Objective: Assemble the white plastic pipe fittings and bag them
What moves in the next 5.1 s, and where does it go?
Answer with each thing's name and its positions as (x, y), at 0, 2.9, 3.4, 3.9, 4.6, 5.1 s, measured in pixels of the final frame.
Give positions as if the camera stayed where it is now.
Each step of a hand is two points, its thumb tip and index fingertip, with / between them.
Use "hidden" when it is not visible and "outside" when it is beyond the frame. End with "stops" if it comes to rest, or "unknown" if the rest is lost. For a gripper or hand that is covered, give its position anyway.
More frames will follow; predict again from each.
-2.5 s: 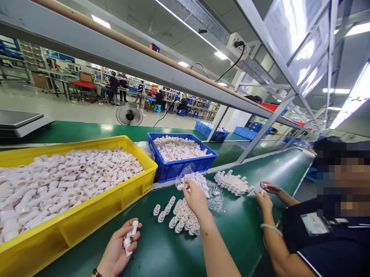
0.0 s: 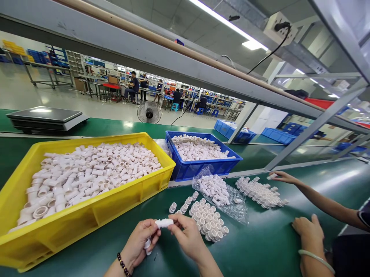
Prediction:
white threaded pipe fitting: (160, 224) (178, 216) stops
white threaded pipe fitting: (147, 244) hidden hidden (158, 222) (157, 221) (156, 219)
white plastic sleeve cap: hidden hidden hidden hidden (189, 143) (174, 207)

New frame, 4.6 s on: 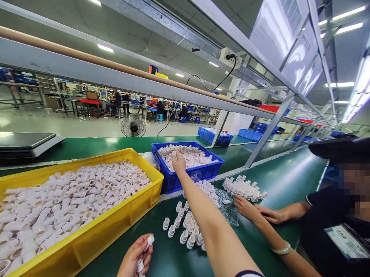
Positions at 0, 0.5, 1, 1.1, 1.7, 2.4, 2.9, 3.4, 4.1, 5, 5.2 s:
white threaded pipe fitting: (149, 242) (148, 240) (149, 237) (148, 237) (151, 241) (168, 242) stops
white plastic sleeve cap: (174, 154) (165, 222) (161, 235) (159, 237) (159, 240) hidden hidden hidden hidden hidden hidden
white threaded pipe fitting: (140, 267) (140, 268) (139, 265) (138, 266) (139, 269) (137, 254) (139, 249) (151, 239) (154, 245) (174, 254) (176, 248)
white plastic sleeve cap: hidden (170, 244) hidden hidden hidden hidden (183, 224) (172, 228) (162, 240) (177, 247) (179, 243)
left hand: (150, 238)/(153, 236) (148, 237)/(150, 228) (145, 233)/(148, 240) (144, 233)/(147, 240) (148, 238)/(148, 250) (136, 241)/(138, 229) (139, 238)/(144, 234) (148, 235)/(152, 236) (150, 237)/(152, 244) (140, 231)/(149, 235) (140, 231)/(149, 236)
right hand: (173, 155)/(174, 150) (164, 224)/(163, 211) (163, 239)/(158, 233) (162, 240)/(158, 234) (161, 242)/(157, 239) (173, 240)/(168, 238) (180, 225)/(180, 216) (170, 230)/(170, 221) (165, 240)/(161, 244) (179, 247)/(175, 247) (181, 243)/(176, 244)

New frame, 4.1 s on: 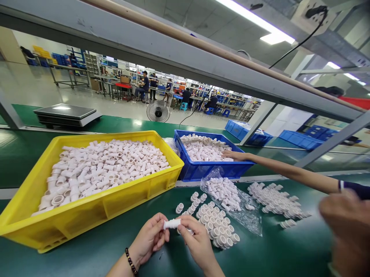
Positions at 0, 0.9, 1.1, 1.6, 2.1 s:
white threaded pipe fitting: (168, 225) (186, 240) (189, 235) stops
white plastic sleeve cap: (176, 223) (191, 236) (193, 232) hidden hidden
left hand: (165, 217)/(167, 223) (157, 208)/(164, 214) (156, 209)/(164, 215) (157, 210)/(164, 216) (168, 222)/(168, 225)
right hand: (180, 225)/(175, 227) (193, 236)/(189, 234) (195, 233)/(189, 231) (210, 208)/(208, 203) (206, 211)/(209, 198)

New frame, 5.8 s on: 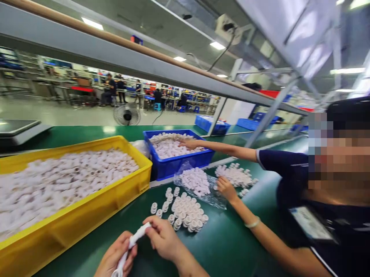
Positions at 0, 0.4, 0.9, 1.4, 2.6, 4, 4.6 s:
white threaded pipe fitting: (136, 237) (135, 238) (139, 221) (160, 195) hidden hidden hidden
white plastic sleeve cap: (145, 228) (142, 231) (149, 219) hidden hidden hidden hidden
white threaded pipe fitting: (123, 260) (123, 260) (121, 249) (121, 246) (131, 239) (127, 230) (131, 233)
white plastic sleeve cap: hidden hidden hidden hidden hidden (152, 171) (137, 225)
white threaded pipe fitting: (117, 273) (119, 275) (114, 264) (113, 267) (120, 256) (115, 259) (115, 266)
left hand: (133, 241)/(132, 244) (131, 236)/(130, 243) (121, 228)/(129, 229) (117, 227)/(129, 230) (130, 231)/(133, 229) (123, 226)/(129, 226) (124, 227)/(129, 232)
right hand: (146, 228)/(141, 225) (143, 232)/(139, 233) (151, 221)/(146, 217) (162, 194)/(159, 192) unknown

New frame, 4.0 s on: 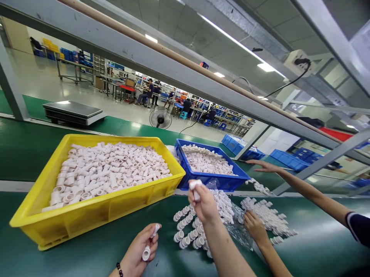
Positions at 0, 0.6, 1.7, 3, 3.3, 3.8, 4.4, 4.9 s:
white threaded pipe fitting: (156, 230) (161, 234) (185, 199) stops
white plastic sleeve cap: (195, 185) (170, 230) hidden hidden hidden hidden hidden hidden
white threaded pipe fitting: (146, 253) (148, 260) (150, 250) (155, 231) (156, 230) (157, 242) (147, 247) (159, 233)
white plastic sleeve cap: (197, 195) hidden hidden (168, 226) (166, 228) (166, 231) (155, 241) (168, 233)
left hand: (156, 225)/(160, 227) (158, 227)/(161, 234) (151, 221)/(158, 234) (154, 225)/(159, 230) (159, 228)/(162, 236) (156, 228)/(156, 252) (146, 226)/(160, 227) (146, 222)/(159, 224)
right hand: (195, 181)/(189, 181) (170, 231)/(167, 228) (186, 198)/(185, 198) (171, 220)/(169, 222) (168, 225)/(166, 223) (167, 227)/(164, 227) (154, 241)/(150, 242) (169, 235)/(163, 231)

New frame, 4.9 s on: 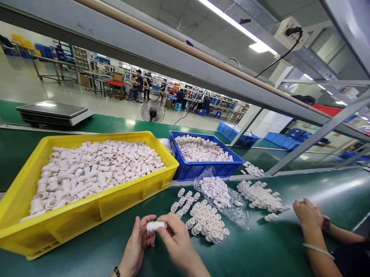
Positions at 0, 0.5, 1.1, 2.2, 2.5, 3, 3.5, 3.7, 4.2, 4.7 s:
white threaded pipe fitting: (152, 226) (193, 214) (196, 210) hidden hidden hidden hidden hidden hidden hidden
handful of white sleeve caps: hidden hidden hidden hidden hidden hidden hidden hidden (191, 155) (166, 236)
left hand: (140, 217)/(155, 217) (143, 217)/(154, 219) (144, 217)/(154, 220) (150, 214)/(155, 219) (151, 213)/(155, 219) unknown
right hand: (162, 227)/(157, 224) (193, 213)/(190, 211) (193, 208)/(192, 207) (184, 156)/(185, 155) (184, 157)/(185, 157) (187, 152)/(188, 152) (188, 152)/(189, 149) (188, 150)/(189, 148) (192, 146)/(190, 148) (166, 222)/(163, 221)

